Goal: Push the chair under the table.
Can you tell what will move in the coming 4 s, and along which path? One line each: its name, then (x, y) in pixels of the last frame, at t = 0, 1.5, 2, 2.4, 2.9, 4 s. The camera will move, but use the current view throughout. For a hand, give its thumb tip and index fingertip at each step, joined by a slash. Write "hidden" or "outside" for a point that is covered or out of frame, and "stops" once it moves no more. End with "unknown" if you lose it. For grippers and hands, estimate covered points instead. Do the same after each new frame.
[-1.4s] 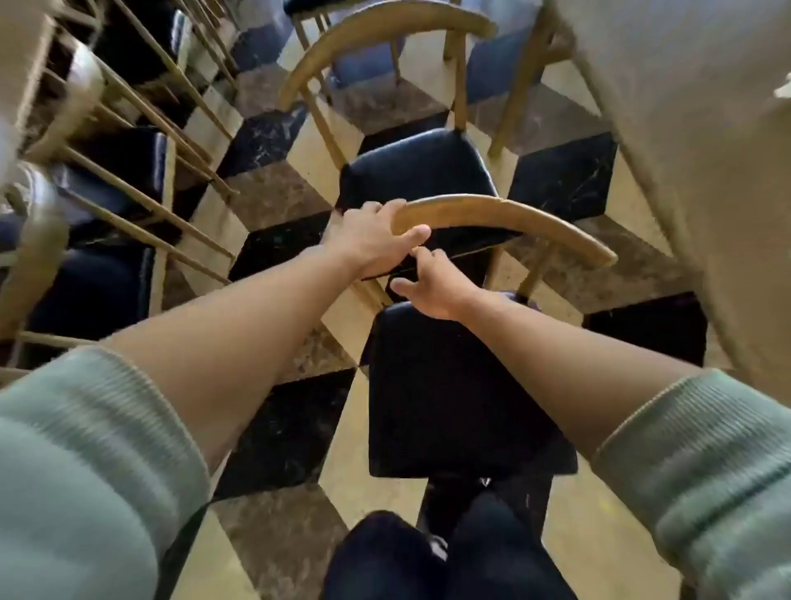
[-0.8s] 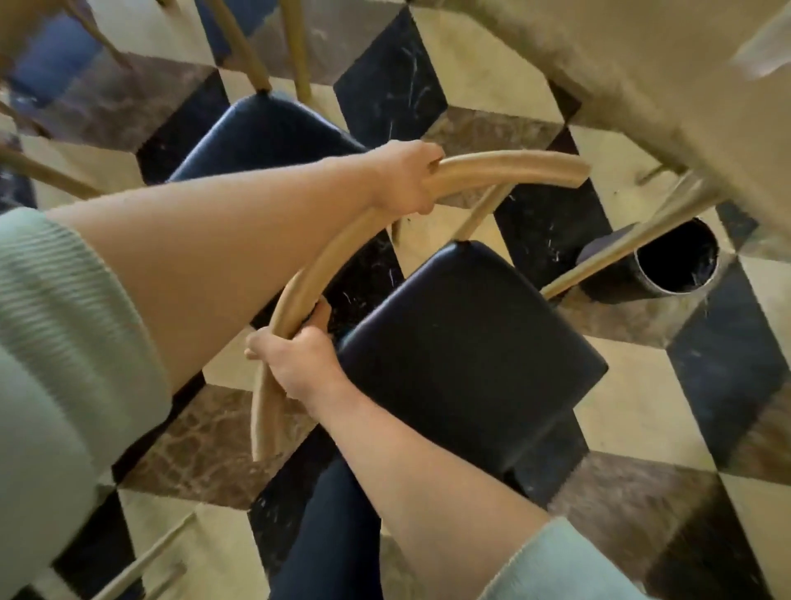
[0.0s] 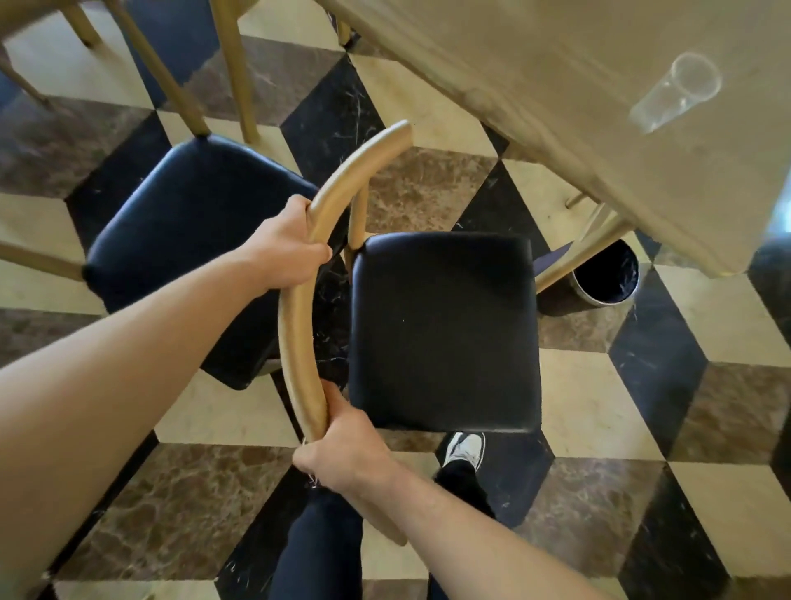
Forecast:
wooden chair with black seat: (420, 328) (477, 224) (498, 209) stops
wooden chair with black seat: (185, 223) (185, 223) (185, 223) (185, 223) (55, 184) outside
left hand: (332, 248)/(319, 207) (470, 216)/(412, 211) (386, 220)/(387, 243) (45, 162)/(59, 187) outside outside
right hand: (291, 450)/(303, 386) (605, 320)/(591, 318) (489, 254)/(474, 227) (214, 208)/(206, 199) outside outside

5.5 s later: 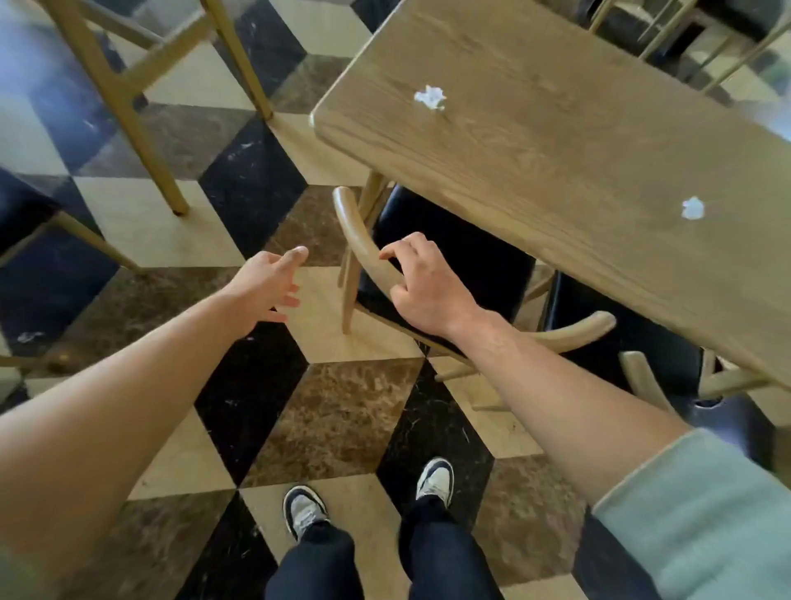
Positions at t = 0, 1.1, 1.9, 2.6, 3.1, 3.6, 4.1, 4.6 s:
wooden chair with black seat: (22, 216) (22, 216) outside outside outside outside outside outside
left hand: (307, 245)/(294, 262) outside outside outside outside outside outside outside
right hand: (403, 288)/(387, 259) outside outside outside outside outside outside outside

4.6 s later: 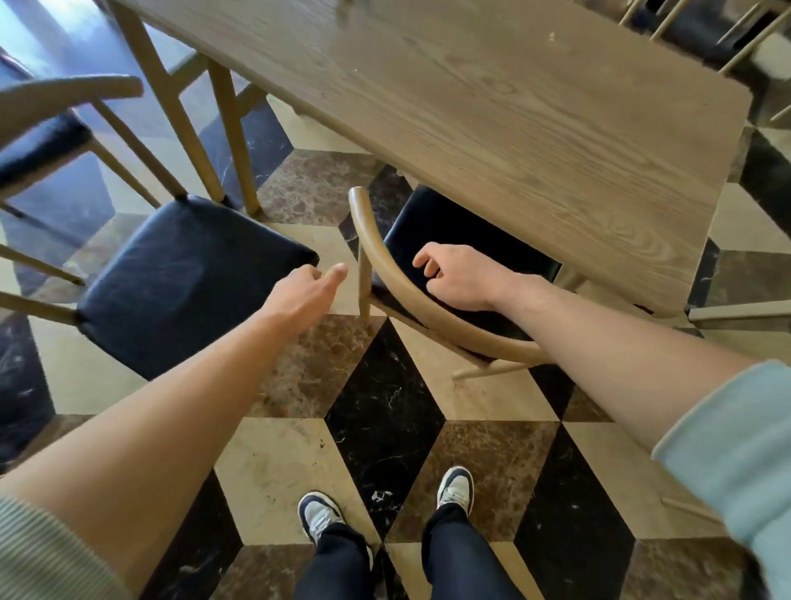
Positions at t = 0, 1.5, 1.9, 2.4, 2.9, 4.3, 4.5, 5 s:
wooden chair with black seat: (185, 272) (167, 266) (211, 200) (280, 175) (289, 169) stops
wooden chair with black seat: (37, 148) (37, 148) (37, 148) (37, 148) (37, 148) (7, 141) outside outside
left hand: (345, 261)/(336, 291) outside (8, 99)/outside (141, 102)/(142, 119) (12, 53)/(36, 94) outside outside outside
right hand: (430, 286)/(415, 268) outside (50, 244)/(67, 238) (268, 178)/(266, 178) (76, 56)/(84, 58) outside outside outside

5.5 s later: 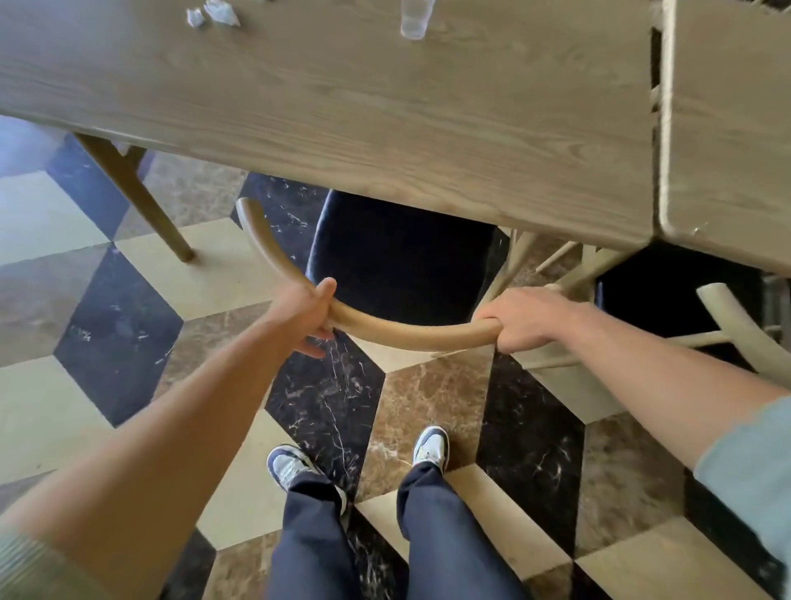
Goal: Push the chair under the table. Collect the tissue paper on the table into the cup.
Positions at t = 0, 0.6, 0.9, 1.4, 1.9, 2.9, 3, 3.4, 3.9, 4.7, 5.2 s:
wooden chair with black seat: (395, 272) (413, 278) stops
wooden chair with black seat: hidden hidden outside outside outside outside outside outside outside outside (376, 7)
left hand: (331, 282)/(328, 308) (348, 261)/(331, 318) (119, 218)/(121, 260) outside outside outside outside outside outside outside outside
right hand: (508, 344)/(493, 341) (504, 304)/(471, 312) (210, 208)/(202, 221) outside outside outside outside outside outside outside outside

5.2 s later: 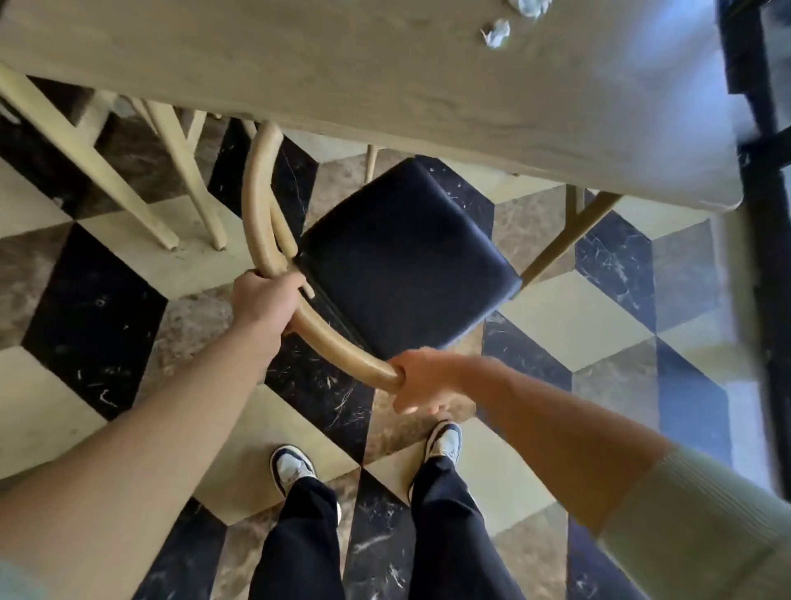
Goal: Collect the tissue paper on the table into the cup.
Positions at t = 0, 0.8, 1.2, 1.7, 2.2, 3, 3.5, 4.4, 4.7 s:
wooden chair with black seat: (389, 266) (490, 238) (510, 236) (485, 242) (485, 242) (485, 242) (485, 242) hidden hidden
large crumpled tissue: (530, 6) (530, 6) (530, 6) (530, 6) (530, 6) (530, 6) outside hidden hidden
left hand: (300, 276)/(280, 282) (528, 245)/(505, 271) (558, 250)/(522, 278) (521, 213)/(492, 238) (173, 57)/(169, 90) outside outside outside outside
right hand: (401, 409)/(390, 392) (628, 276)/(615, 284) (652, 275)/(633, 279) (590, 217)/(566, 224) (393, 66)/(373, 80) (489, 29)/(482, 30) outside outside outside

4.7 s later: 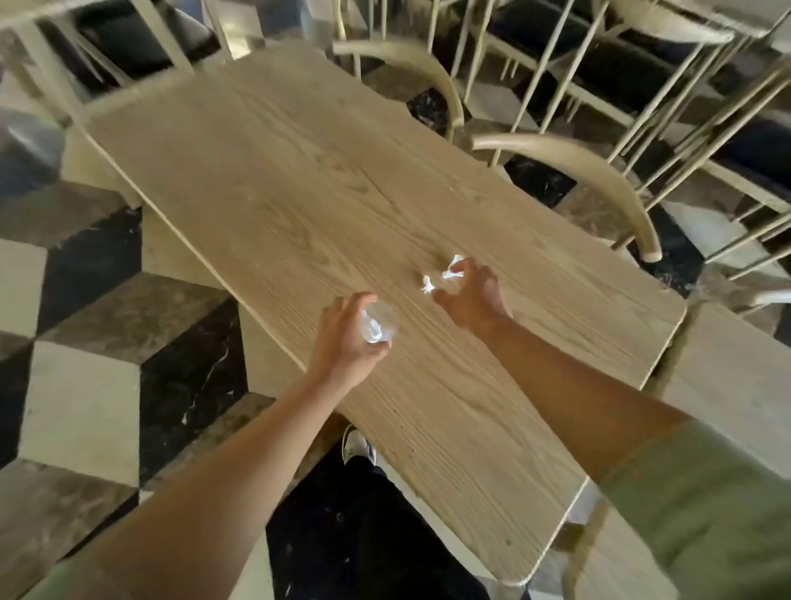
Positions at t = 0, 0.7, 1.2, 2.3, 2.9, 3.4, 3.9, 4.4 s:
clear plastic cup: (377, 324) (254, 203) (184, 165) outside outside outside outside outside
crumpled tissue scraps: (442, 275) (244, 177) (177, 152) hidden hidden hidden hidden hidden
left hand: (387, 344)/(372, 299) (253, 208)/(252, 185) (182, 167)/(187, 151) outside outside outside outside outside
right hand: (430, 290)/(451, 272) (232, 162)/(233, 156) (166, 146)/(164, 149) outside outside outside outside outside

